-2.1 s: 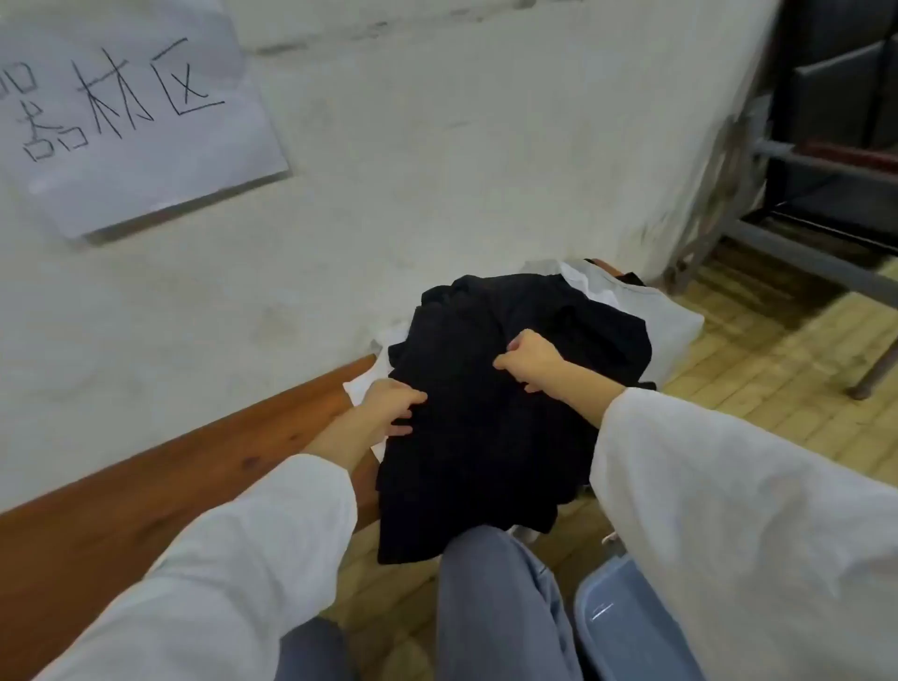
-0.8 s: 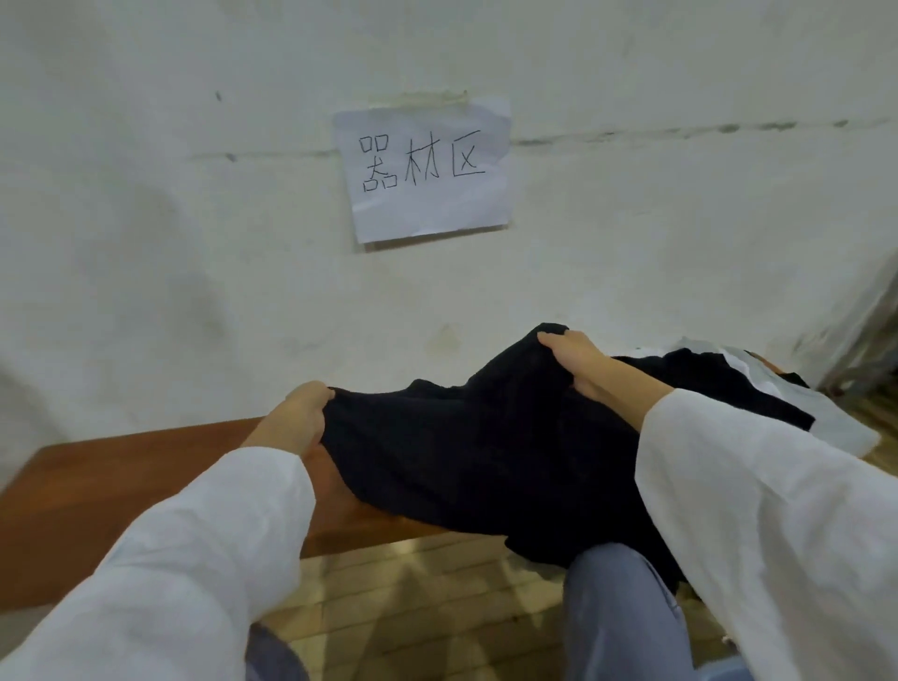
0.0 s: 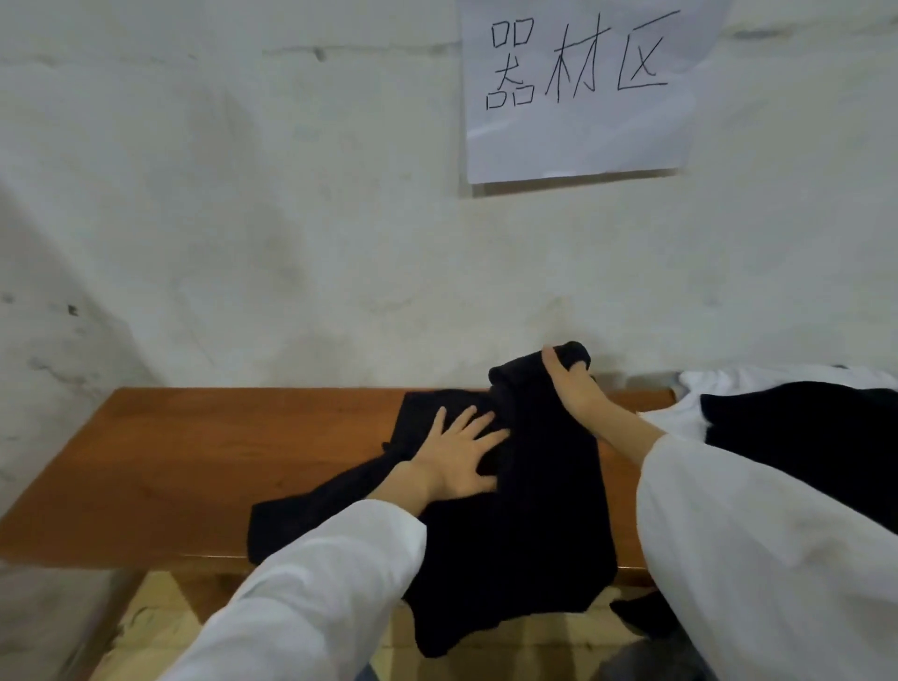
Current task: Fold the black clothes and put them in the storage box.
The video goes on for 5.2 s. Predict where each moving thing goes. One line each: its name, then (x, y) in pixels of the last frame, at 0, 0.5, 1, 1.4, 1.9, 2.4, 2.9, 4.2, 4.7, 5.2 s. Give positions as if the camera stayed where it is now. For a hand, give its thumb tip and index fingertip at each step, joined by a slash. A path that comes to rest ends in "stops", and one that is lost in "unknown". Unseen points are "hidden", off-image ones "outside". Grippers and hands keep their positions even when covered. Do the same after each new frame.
black sleeveless top: (491, 513) (483, 492) (496, 498) (486, 507) (495, 499) (490, 504) (479, 497) (474, 497) (474, 508) (474, 519)
left hand: (502, 479)/(508, 426) (459, 401)/(425, 371) (492, 499)/(438, 448) (445, 459)/(403, 424) (433, 432)/(415, 396) (421, 441)/(399, 408) (416, 432)/(379, 402) (403, 632)/(391, 640) unknown
right hand: (543, 343)/(569, 363) (562, 350)/(565, 354) (515, 465)/(515, 425) (566, 453)/(572, 418) (571, 399)/(585, 400) (682, 411)/(692, 396) (541, 458)/(582, 424) (588, 631)/(594, 630) unknown

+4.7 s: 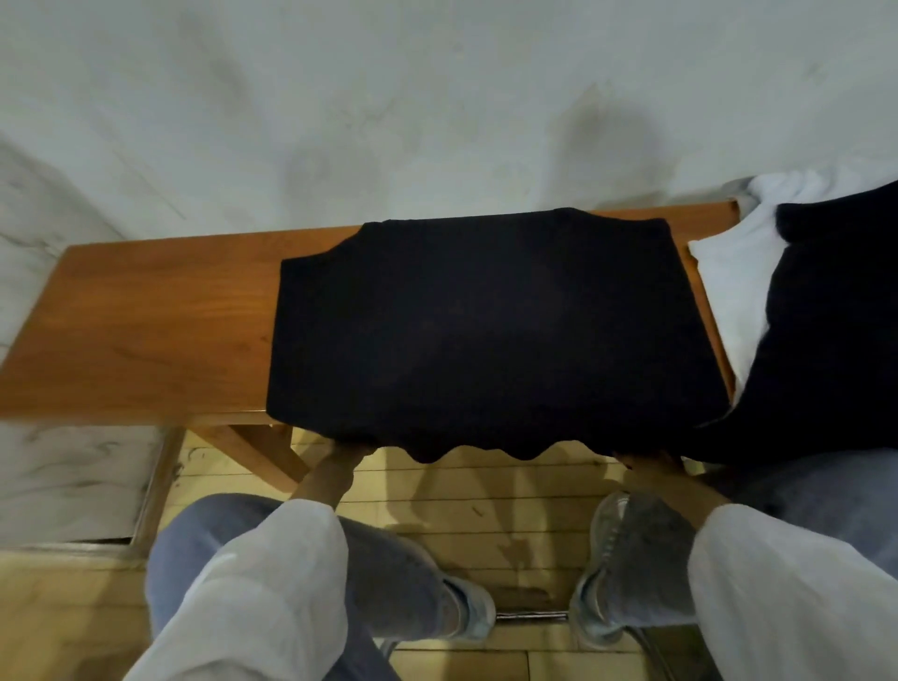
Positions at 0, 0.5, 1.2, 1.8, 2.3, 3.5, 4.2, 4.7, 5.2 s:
black sleeveless top: (485, 354) (485, 365) (491, 360) (490, 365) (480, 317) (479, 323) (481, 323) (479, 324) (484, 332)

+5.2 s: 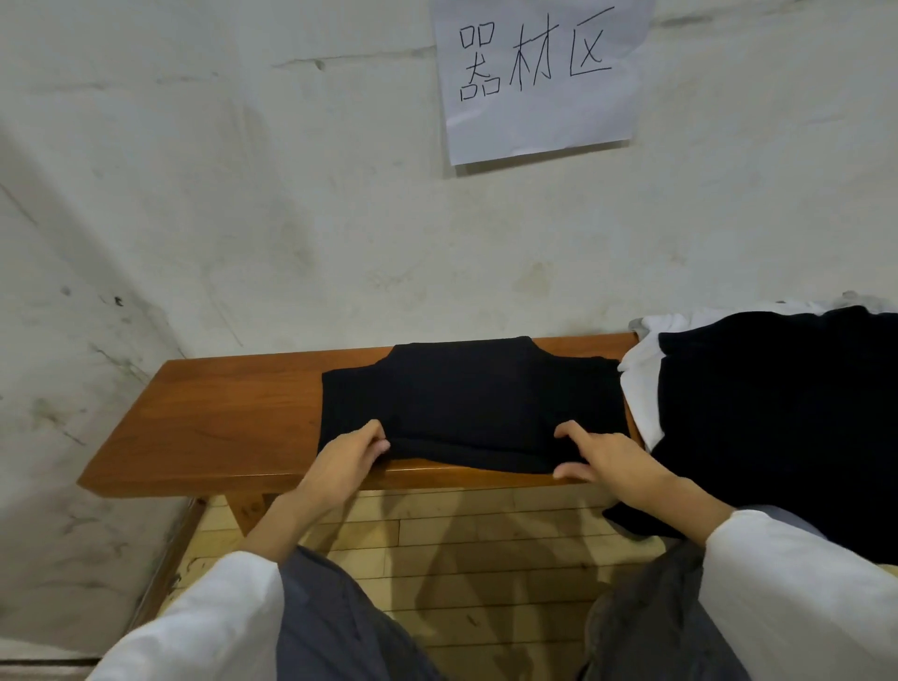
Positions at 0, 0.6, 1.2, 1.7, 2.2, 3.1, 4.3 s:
black sleeveless top: (470, 407) (466, 441) (463, 439) (473, 386) (469, 421) (465, 401) (481, 421)
left hand: (389, 442)/(382, 451) (327, 473)/(355, 487) (326, 434)/(339, 454) (389, 343)/(394, 324) (414, 406)/(403, 397) (349, 339)/(346, 332) (476, 391)/(481, 365)
right hand: (553, 466)/(555, 433) (638, 454)/(609, 450) (644, 421)/(639, 438) (551, 338)/(541, 313) (518, 408)/(519, 381) (568, 315)/(569, 314) (479, 409)/(513, 374)

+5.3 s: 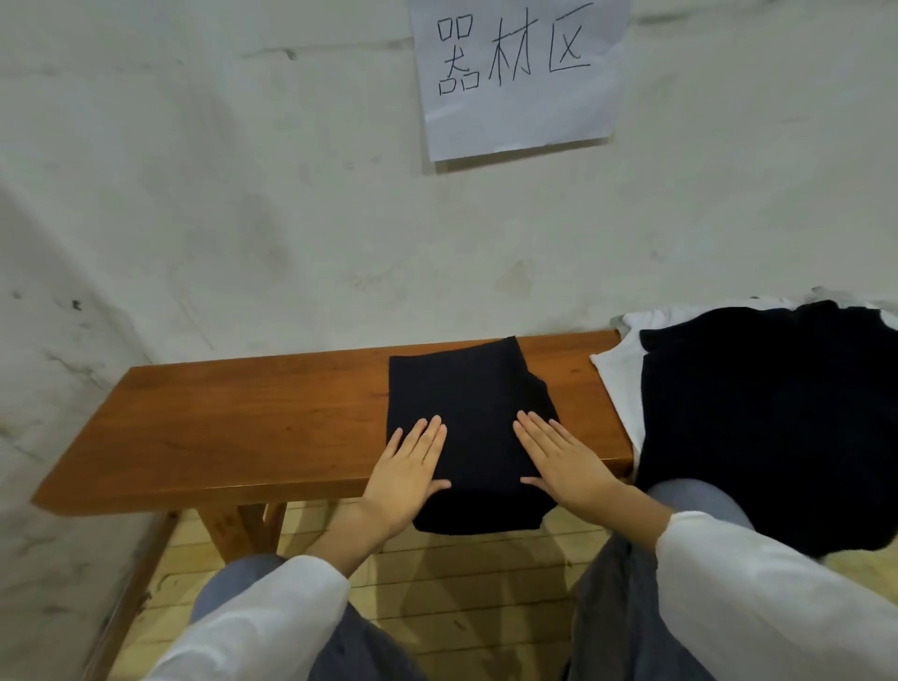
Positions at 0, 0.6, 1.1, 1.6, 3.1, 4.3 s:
black sleeveless top: (470, 435) (492, 381) (487, 348) (483, 396) (486, 394) outside
left hand: (450, 473)/(442, 419) (398, 323)/(422, 336) (423, 381)/(457, 348) (432, 371)/(425, 356) (425, 402)/(398, 401) outside
right hand: (528, 497)/(530, 438) (543, 316)/(544, 320) (547, 384)/(526, 363) (533, 376)/(528, 366) (547, 398)/(574, 388) outside

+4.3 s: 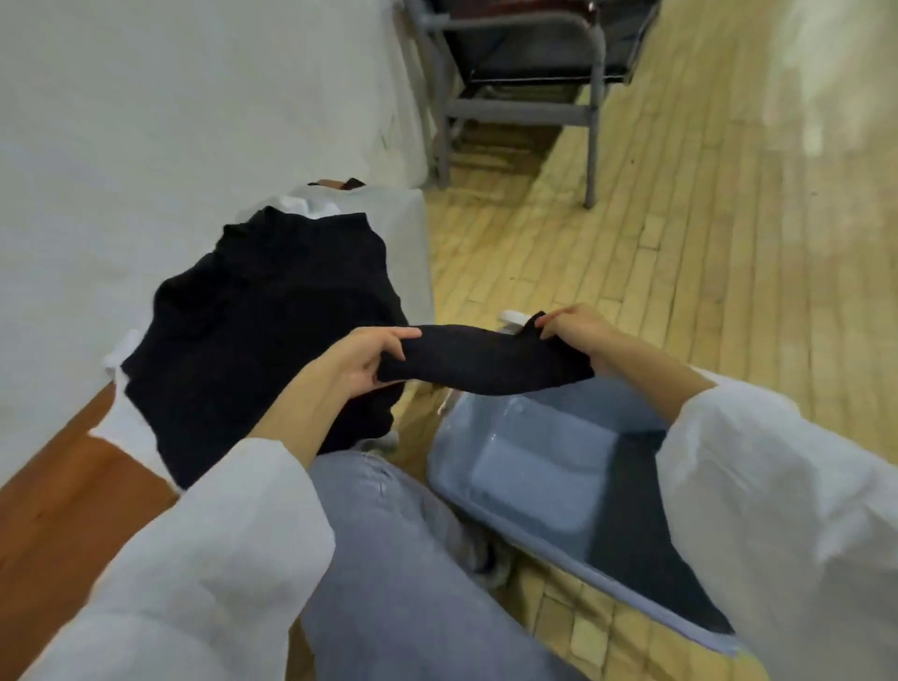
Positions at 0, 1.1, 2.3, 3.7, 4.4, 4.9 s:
black sleeveless top: (484, 359) (552, 430) (528, 426) hidden hidden hidden
black sleeveless top: (260, 344) (260, 344) (260, 344) (235, 360) outside outside
left hand: (399, 361)/(426, 336) (510, 459)/(512, 454) (464, 359)/(472, 357) (51, 293)/(59, 292) outside outside
right hand: (546, 335)/(535, 333) (583, 472)/(599, 455) (488, 366)/(486, 375) (203, 294)/(194, 281) outside outside

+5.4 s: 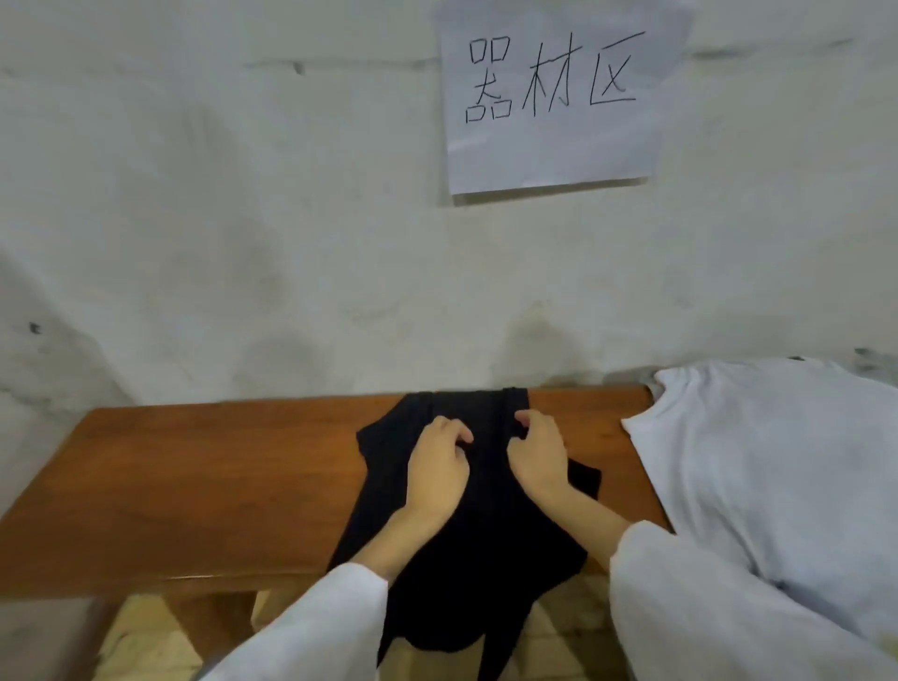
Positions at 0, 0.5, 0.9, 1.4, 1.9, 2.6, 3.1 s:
black sleeveless top: (477, 520) (507, 503) (494, 512) (474, 505) (466, 508) (464, 518) (486, 505)
left hand: (450, 445)/(469, 435) (363, 436)/(345, 435) (353, 417)/(356, 425) (358, 466)/(330, 443) (355, 530)/(346, 528) (359, 510)/(336, 480) (420, 484)/(377, 468)
right hand: (517, 437)/(516, 411) (534, 426)/(533, 400) (578, 460)/(572, 426) (596, 454)/(611, 443) (578, 497)/(598, 519) (571, 477)/(588, 442) (551, 446)/(577, 408)

